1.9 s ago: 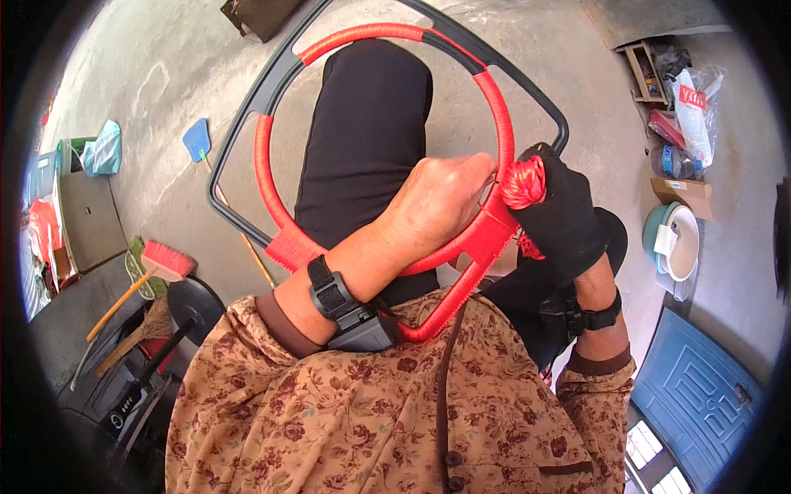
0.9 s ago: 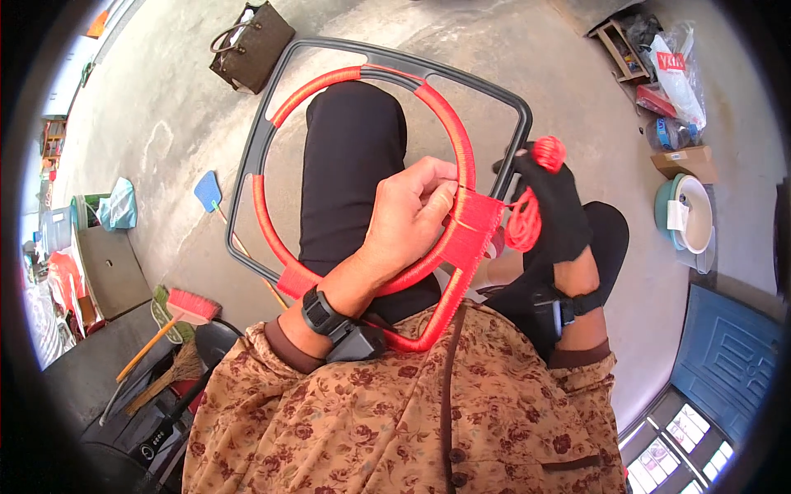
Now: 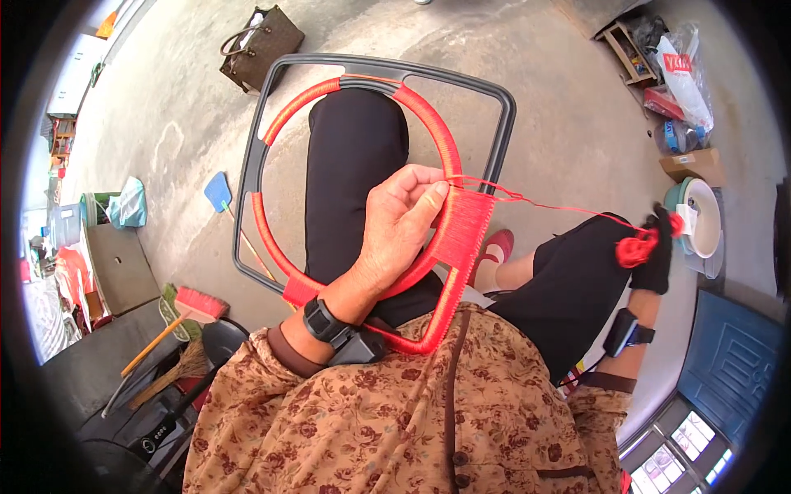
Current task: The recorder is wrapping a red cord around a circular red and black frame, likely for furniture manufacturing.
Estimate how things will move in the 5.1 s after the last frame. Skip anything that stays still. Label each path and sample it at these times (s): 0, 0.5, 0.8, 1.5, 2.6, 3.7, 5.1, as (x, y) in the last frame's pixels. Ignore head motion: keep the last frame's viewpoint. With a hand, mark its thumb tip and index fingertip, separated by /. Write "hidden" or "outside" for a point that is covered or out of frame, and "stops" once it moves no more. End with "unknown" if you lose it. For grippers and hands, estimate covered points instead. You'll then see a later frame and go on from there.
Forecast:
red and black ring frame: (365, 189) (366, 186) (364, 186) (365, 184) (274, 200) (436, 167) (469, 221)
bundle of red cord: (645, 242) (542, 244) (585, 236) (556, 220) (534, 240) (443, 321) (565, 303)
left hand: (447, 185)/(454, 181) (442, 180)/(449, 180) (443, 179)/(449, 178) (453, 175)/(477, 186) (248, 215)/(254, 187) (330, 202)/(341, 180) (379, 355)/(406, 342)
right hand: (666, 223)/(659, 217) (547, 211)/(534, 213) (601, 200)/(590, 202) (544, 195)/(546, 212) (530, 221)/(525, 207) (443, 312)/(427, 286) (568, 283)/(560, 253)

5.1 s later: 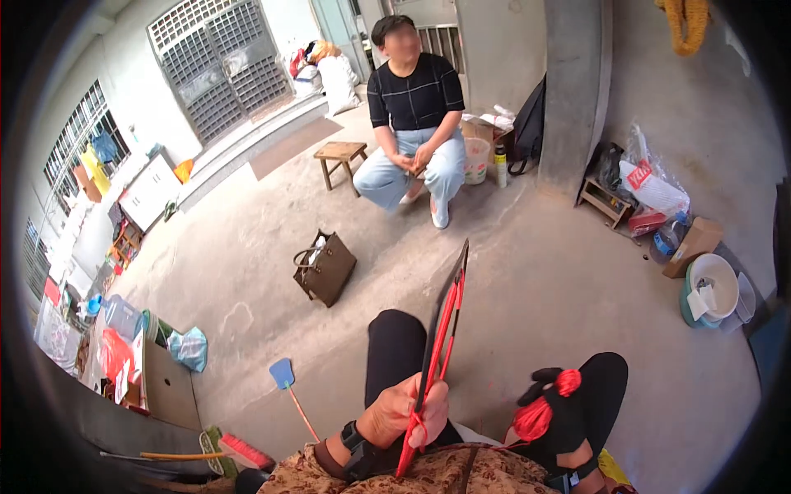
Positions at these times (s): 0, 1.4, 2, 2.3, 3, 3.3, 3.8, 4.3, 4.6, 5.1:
red and black ring frame: (438, 350) (398, 374) (394, 368) (400, 368) (401, 367) (398, 369) (396, 367) stops
bundle of red cord: (544, 409) (487, 322) (528, 326) (509, 295) (458, 313) (562, 337) (648, 372) (506, 377) (491, 356) (547, 356)
left hand: (401, 402)/(418, 413) (452, 374)/(463, 383) (466, 360)/(467, 357) (463, 354)/(463, 347) (468, 354)/(470, 342) (464, 355)/(464, 344) (462, 353)/(461, 344) stops
right hand: (539, 394)/(533, 379) (469, 314)/(476, 309) (508, 306)/(515, 302) (509, 310)/(514, 282) (481, 343)/(485, 330) (583, 335)/(574, 324) (652, 354)/(645, 352) (489, 369)/(490, 367) (475, 350)/(476, 348) (544, 350)/(547, 330)

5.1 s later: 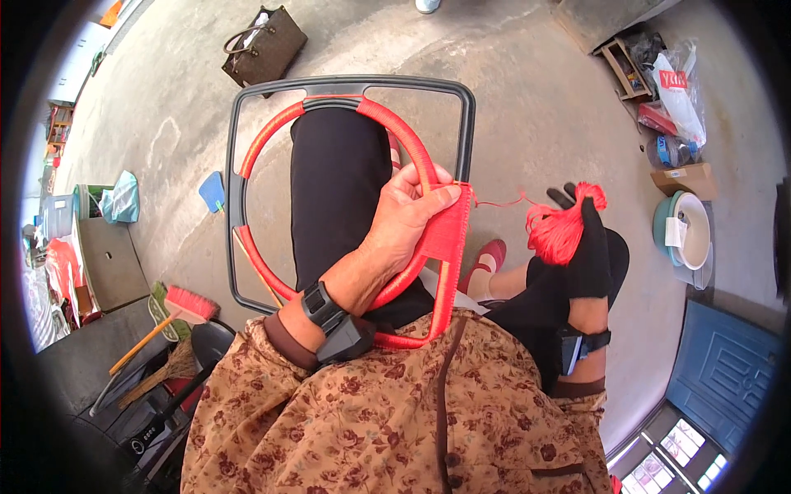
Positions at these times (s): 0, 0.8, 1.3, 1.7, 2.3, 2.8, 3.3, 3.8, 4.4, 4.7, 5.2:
bundle of red cord: (562, 226) (447, 146) (441, 148) (516, 209) (547, 225) (522, 211) (547, 206) (477, 116) (446, 149) stops
left hand: (459, 189)/(450, 182) (451, 180)/(430, 167) (453, 184)/(440, 159) (449, 180)/(448, 178) (455, 182)/(457, 188) (453, 180)/(455, 181) (452, 179)/(452, 185) (463, 182)/(444, 148) (458, 181)/(459, 169) stops
right hand: (563, 218)/(569, 189) (473, 132)/(445, 138) (433, 169)/(473, 98) (528, 201)/(532, 180) (548, 233)/(548, 203) (545, 171)/(528, 174) (556, 159)/(550, 158) (508, 141)/(499, 109) (477, 174)/(463, 171) (505, 130)/(480, 119) (486, 177)/(475, 166)

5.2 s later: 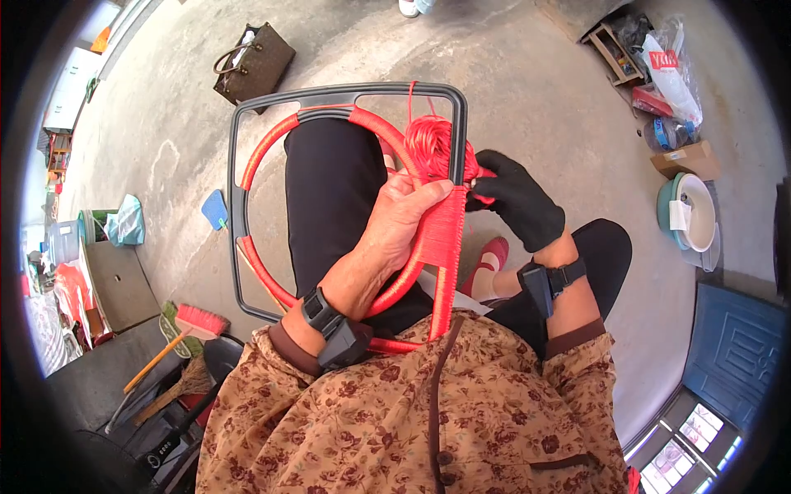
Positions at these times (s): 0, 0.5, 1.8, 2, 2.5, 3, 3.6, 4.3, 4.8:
bundle of red cord: (439, 151) (638, 217) (555, 235) (559, 274) (498, 297) (433, 147) (499, 150) (491, 224) (515, 206)
left hand: (447, 182)/(450, 172) (443, 180)/(444, 184) (447, 185)/(444, 179) (452, 187)/(449, 185) (446, 179)/(440, 169) (445, 180)/(429, 159) (443, 181)/(442, 176) (451, 181)/(446, 179) (446, 178)/(448, 183)
right hand: (474, 176)/(464, 167) (522, 172)/(514, 153) (559, 200)/(552, 210) (582, 248)/(571, 249) (504, 284)/(493, 269) (446, 161)/(441, 127) (502, 176)/(505, 148) (478, 199)/(472, 194) (535, 160)/(526, 171)

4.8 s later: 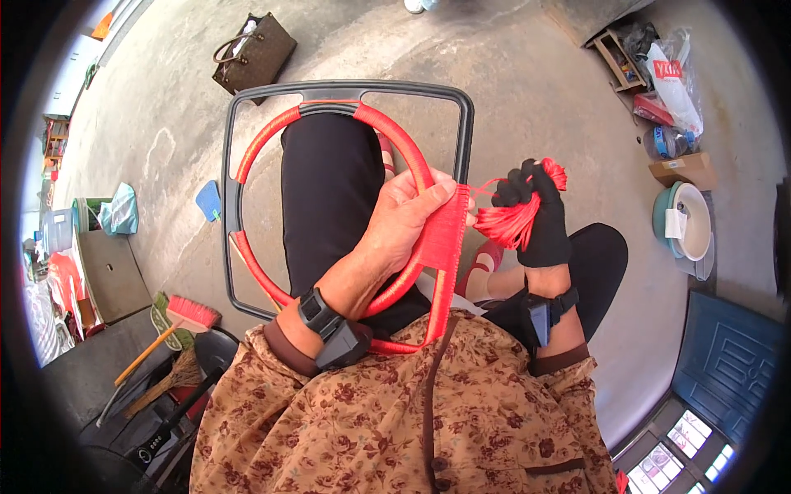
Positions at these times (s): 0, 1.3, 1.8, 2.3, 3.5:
bundle of red cord: (517, 210) (436, 132) (446, 135) (588, 204) (594, 241)
right hand: (540, 165)/(530, 175) (476, 162)/(473, 150) (481, 176)/(464, 170) (594, 174)/(577, 152) (620, 206)/(602, 196)

